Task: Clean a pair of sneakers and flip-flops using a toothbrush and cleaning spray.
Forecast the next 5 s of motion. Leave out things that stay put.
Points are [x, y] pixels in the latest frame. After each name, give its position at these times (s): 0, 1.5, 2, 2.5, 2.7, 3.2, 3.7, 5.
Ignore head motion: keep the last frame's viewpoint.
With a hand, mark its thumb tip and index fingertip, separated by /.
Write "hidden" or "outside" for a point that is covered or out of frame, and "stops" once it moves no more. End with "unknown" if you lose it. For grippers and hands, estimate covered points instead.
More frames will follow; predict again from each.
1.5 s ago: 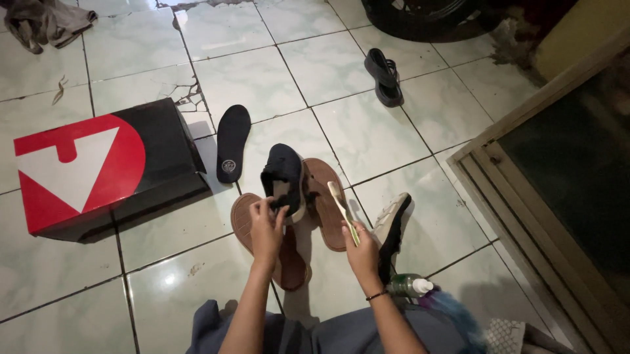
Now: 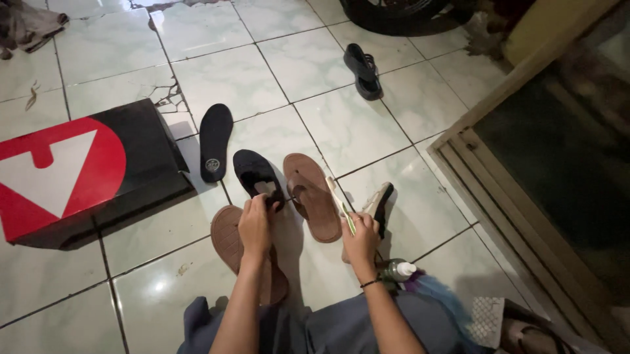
white and green toothbrush: [342, 206] [338, 200] [329, 199] [353, 192] [364, 190] [317, 203] [300, 212] [306, 207]
black sneaker with cream sole: [258, 180] [252, 162] stops
black sneaker with cream sole: [375, 216] [347, 208] [339, 205] [337, 203] [335, 200] [277, 181] [268, 178] [286, 180]
left hand: [275, 203]/[266, 197] [289, 209]/[277, 202] [307, 241]/[313, 208] [302, 228]/[308, 214] [301, 210]/[291, 198] [254, 192]/[248, 200] [263, 193]/[240, 190] [273, 201]/[260, 182]
right hand: [343, 220]/[348, 214] [339, 217]/[341, 210] [327, 219]/[326, 210] [344, 211]/[343, 203] [352, 207]/[352, 200] [316, 223]/[315, 212] [303, 228]/[299, 219] [315, 224]/[314, 211]

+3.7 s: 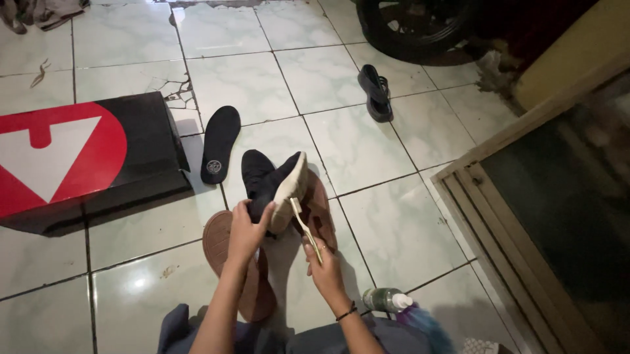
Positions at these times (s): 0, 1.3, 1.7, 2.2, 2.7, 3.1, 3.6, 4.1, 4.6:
white and green toothbrush: [306, 230] [313, 226] [312, 224] [314, 223] [308, 232] [315, 223] [307, 230] [322, 228] [313, 226]
black sneaker with cream sole: [281, 193] [298, 197] stops
left hand: [272, 206]/[249, 200] [281, 215]/[270, 195] [281, 217]/[272, 195] [283, 219]/[274, 197] [277, 215]/[265, 195] stops
right hand: [308, 247]/[305, 237] [320, 244]/[320, 230] [320, 244]/[319, 227] [322, 243]/[323, 226] [320, 247]/[316, 231] [324, 246]/[325, 227] [314, 252]/[314, 231] [325, 247]/[336, 221] [322, 249]/[321, 237]

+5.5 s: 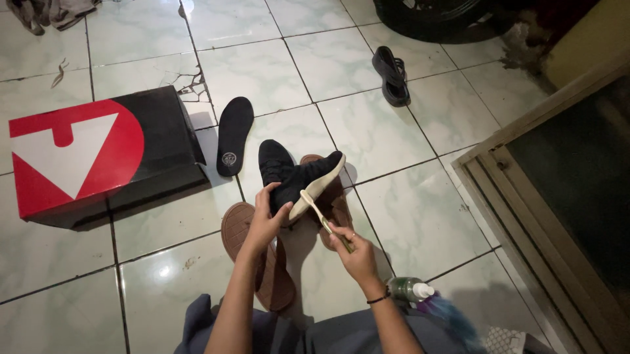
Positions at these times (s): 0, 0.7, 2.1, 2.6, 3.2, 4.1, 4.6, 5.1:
white and green toothbrush: [323, 218] [314, 225] [330, 212] [348, 208] [319, 221] [329, 215] [333, 214] [353, 209]
left hand: [291, 204]/[278, 183] [281, 198]/[279, 184] [283, 218]/[292, 202] [288, 219]/[291, 208] [282, 218]/[286, 205] [288, 217]/[284, 198] [290, 204]/[283, 196] [299, 215]/[290, 196]
right hand: [333, 237]/[332, 228] [325, 241]/[323, 226] [335, 231]/[337, 216] [352, 225]/[354, 210] [327, 239]/[326, 224] [335, 234]/[336, 222] [339, 231]/[342, 219] [356, 224]/[359, 212]

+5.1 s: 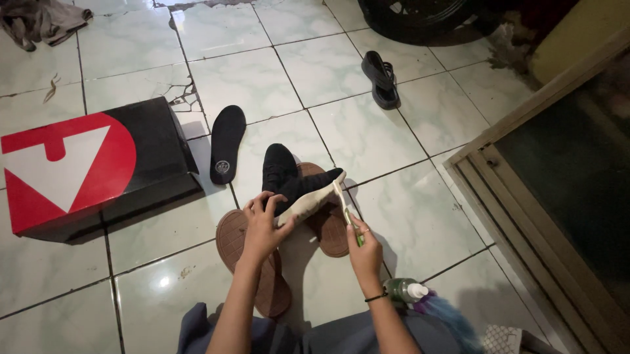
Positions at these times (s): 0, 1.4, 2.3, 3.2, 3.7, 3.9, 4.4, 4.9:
white and green toothbrush: [346, 211] [346, 211] [360, 210] [317, 226] [306, 230] [307, 231] [316, 217] [320, 219]
left hand: [293, 219]/[284, 200] [296, 223]/[283, 198] [297, 228]/[286, 201] [295, 226]/[279, 197] [291, 232]/[275, 194] [286, 237]/[276, 193] [289, 228]/[278, 189] [298, 228]/[281, 195]
right hand: [350, 226]/[353, 214] [349, 227]/[351, 214] [361, 226]/[363, 215] [325, 245]/[326, 230] [314, 250]/[313, 235] [316, 251]/[316, 239] [322, 241]/[323, 226] [326, 238]/[326, 225]

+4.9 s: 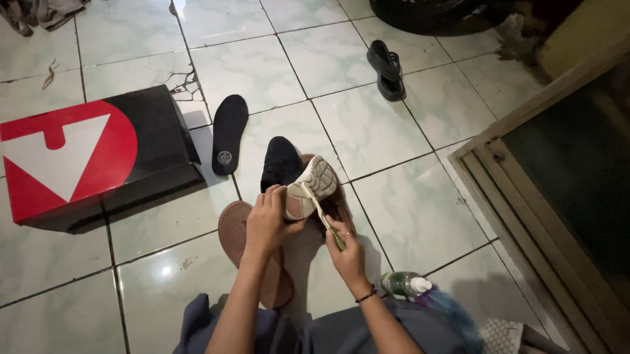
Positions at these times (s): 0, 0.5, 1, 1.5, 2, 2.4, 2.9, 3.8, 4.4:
white and green toothbrush: [322, 213] [315, 215] [312, 225] [313, 256] [319, 323] [325, 312] [310, 310] [286, 308] [287, 300]
black sneaker with cream sole: [308, 188] [308, 187] [308, 189] [304, 221] [290, 273] [301, 283] [296, 289] [294, 262] [294, 258]
left hand: [300, 223]/[283, 189] [298, 220]/[280, 188] [303, 224]/[283, 187] [297, 251]/[269, 210] [287, 300]/[270, 255] [309, 308]/[293, 259] [287, 314]/[277, 266] [275, 292]/[255, 246] [275, 289]/[253, 242]
right hand: [328, 233]/[328, 220] [324, 235]/[323, 221] [321, 242]/[320, 228] [325, 278]/[325, 258] [327, 349]/[327, 320] [327, 338]/[330, 310] [314, 336]/[316, 311] [292, 342]/[294, 317] [295, 334]/[297, 307]

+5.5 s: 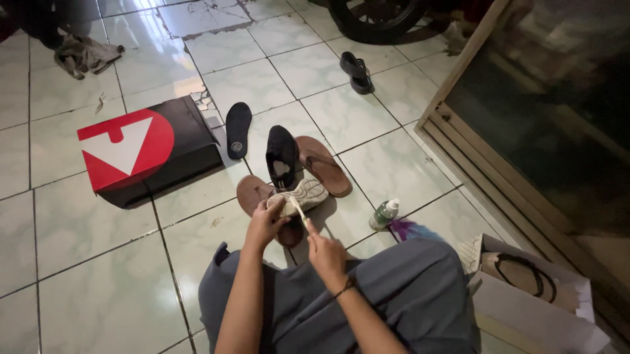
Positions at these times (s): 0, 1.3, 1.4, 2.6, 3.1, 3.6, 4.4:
white and green toothbrush: [301, 214] [301, 216] [302, 215] [312, 213] [307, 210] [309, 205] [317, 201]
left hand: [288, 219]/[283, 197] [286, 226]/[281, 199] [286, 224]/[281, 198] [280, 224]/[280, 198] [282, 227]/[283, 196] stops
right hand: [309, 238]/[308, 220] [305, 240]/[305, 222] [307, 236]/[306, 218] [315, 233]/[315, 217] [312, 228]/[311, 211] [315, 225]/[313, 209] [322, 221]/[323, 206]

